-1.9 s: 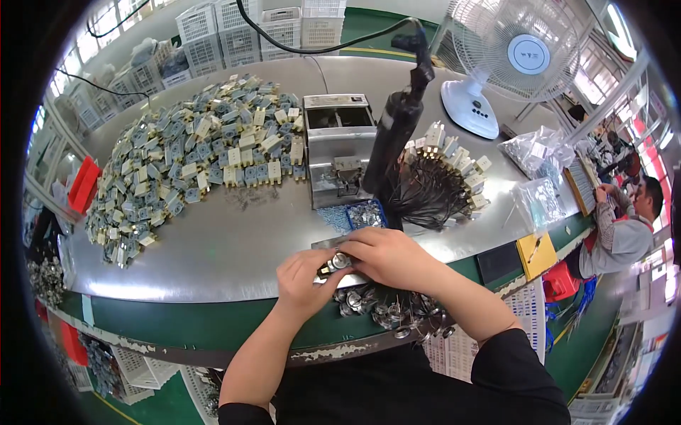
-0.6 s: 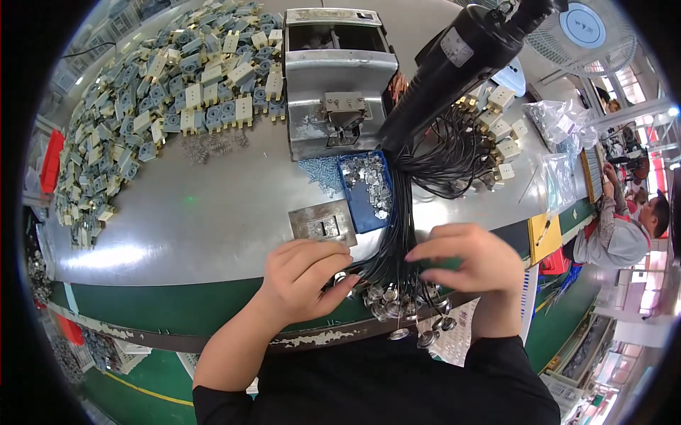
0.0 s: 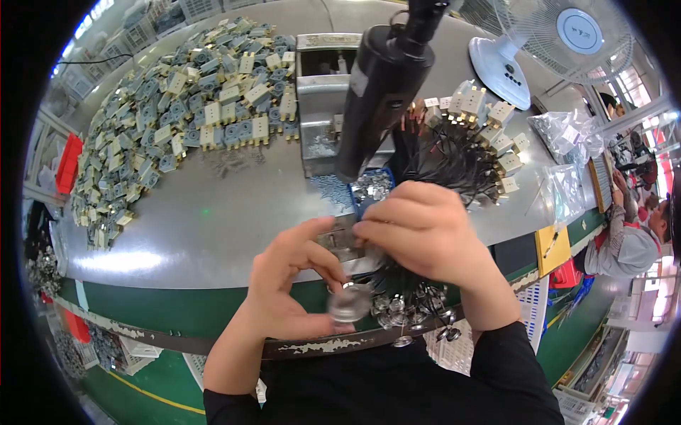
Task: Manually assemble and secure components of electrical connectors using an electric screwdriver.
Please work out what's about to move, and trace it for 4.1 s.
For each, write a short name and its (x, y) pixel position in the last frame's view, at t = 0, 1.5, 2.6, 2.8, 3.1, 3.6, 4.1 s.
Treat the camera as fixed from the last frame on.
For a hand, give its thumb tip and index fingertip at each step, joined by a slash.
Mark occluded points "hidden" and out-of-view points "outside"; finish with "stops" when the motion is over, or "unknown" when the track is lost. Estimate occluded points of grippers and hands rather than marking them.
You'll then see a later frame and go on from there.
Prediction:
round metal capsule with black wire: (349, 304) (324, 268) (329, 288) (319, 271) (315, 241) (316, 253) (308, 232)
left hand: (352, 306)/(329, 230) (321, 271)/(344, 252) (325, 300)/(341, 291) (309, 273)/(331, 267) (321, 245)/(317, 232) (319, 254)/(333, 265) (315, 232)/(314, 244)
right hand: (384, 240)/(371, 224) (357, 266)/(346, 257) (347, 261)/(329, 248) (359, 267)/(324, 255) (351, 255)/(319, 229) (348, 248)/(311, 239) (335, 235)/(309, 214)

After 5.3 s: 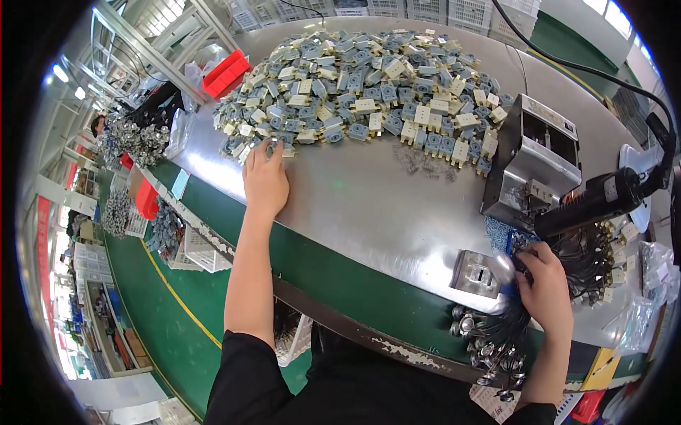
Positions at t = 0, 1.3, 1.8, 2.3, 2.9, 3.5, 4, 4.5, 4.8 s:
round metal capsule with black wire: (502, 267) (467, 274) (615, 296) (588, 331) (575, 320) (553, 307) (509, 228) (495, 219) (491, 214)
grey and cream connector block: (272, 147) (456, 260) (476, 271) (481, 274) stops
small coil springs: hidden hidden hidden hidden (446, 181) (440, 227) (466, 230) (479, 250) (476, 244)
left hand: (281, 162)/(279, 149) (448, 276)/(455, 238) (467, 283)/(480, 262) (470, 281)/(481, 269) (444, 190)/(443, 182) (437, 231)/(441, 220) (464, 240)/(467, 233) (471, 252)/(471, 246) (463, 251)/(467, 238)
right hand: (523, 278)/(523, 258) (527, 279)/(524, 272) (544, 265)/(546, 257) (537, 278)/(538, 258) (530, 283)/(530, 277) (524, 284)/(527, 278) (511, 263)/(501, 253) (484, 261)/(486, 242) (486, 256)/(489, 248)

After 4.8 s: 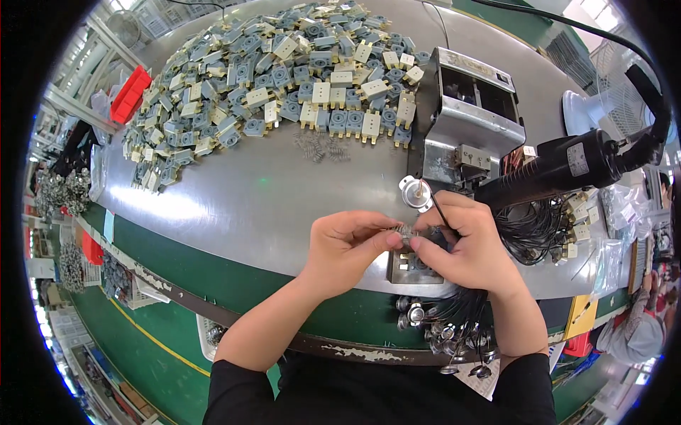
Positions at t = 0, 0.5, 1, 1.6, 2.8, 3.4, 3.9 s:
round metal capsule with black wire: (416, 193) (406, 189) (409, 191) (401, 193) (410, 199) (405, 201) (402, 207)
small coil springs: (404, 231) (392, 229) (398, 226) (396, 218) (395, 222) (390, 217) (383, 217)
left hand: (392, 240)/(394, 223) (380, 223)/(379, 216) (389, 236)/(386, 221) (382, 215)/(379, 198) (385, 229)/(384, 219) (381, 220)/(377, 205) (380, 229)/(371, 207)
right hand: (418, 244)/(421, 233) (408, 231)/(406, 212) (411, 228)/(409, 218) (407, 226)/(408, 216) (401, 237)/(403, 218) (402, 237)/(403, 220) (403, 241)/(409, 235)

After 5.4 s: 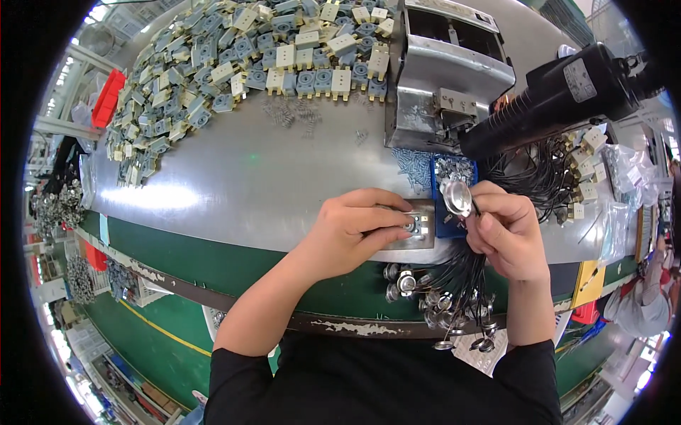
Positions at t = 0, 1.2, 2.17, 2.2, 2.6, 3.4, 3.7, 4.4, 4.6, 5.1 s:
round metal capsule with black wire: (458, 198) (410, 225) (408, 226) (408, 226) (409, 228) (409, 224) (410, 224) (406, 223) (407, 226) (405, 229)
grey and cream connector block: (413, 224) (404, 227) (403, 230) (402, 230) (403, 232) (404, 226) (404, 227) (403, 227) (403, 229) (398, 231)
left hand: (400, 232)/(409, 218) (416, 240)/(410, 213) (409, 243)/(414, 216) stops
right hand: (480, 221)/(463, 209) (447, 225)/(437, 217) (441, 232)/(431, 222) (441, 232)/(431, 222) (446, 228)/(431, 218) (441, 210)/(435, 205) (438, 221)/(432, 217) (430, 223)/(426, 201) (439, 216)/(443, 199) (603, 131)/(504, 40)

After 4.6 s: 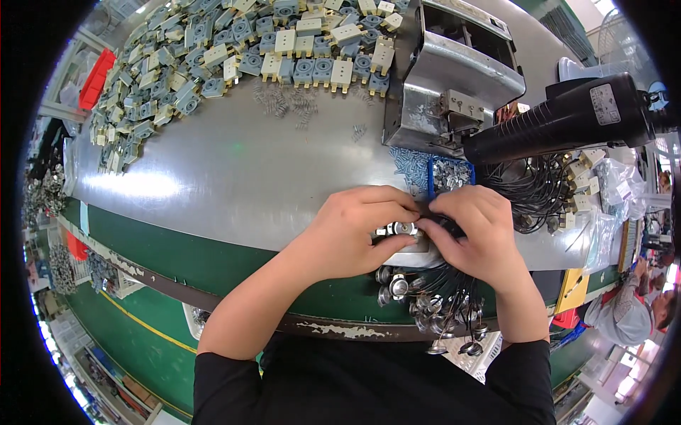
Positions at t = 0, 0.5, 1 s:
black electric screwdriver: (566, 120) (568, 104) (574, 71)
right hand: (435, 219)/(442, 202) (616, 152)/(523, 48) (643, 105)/(550, 22)

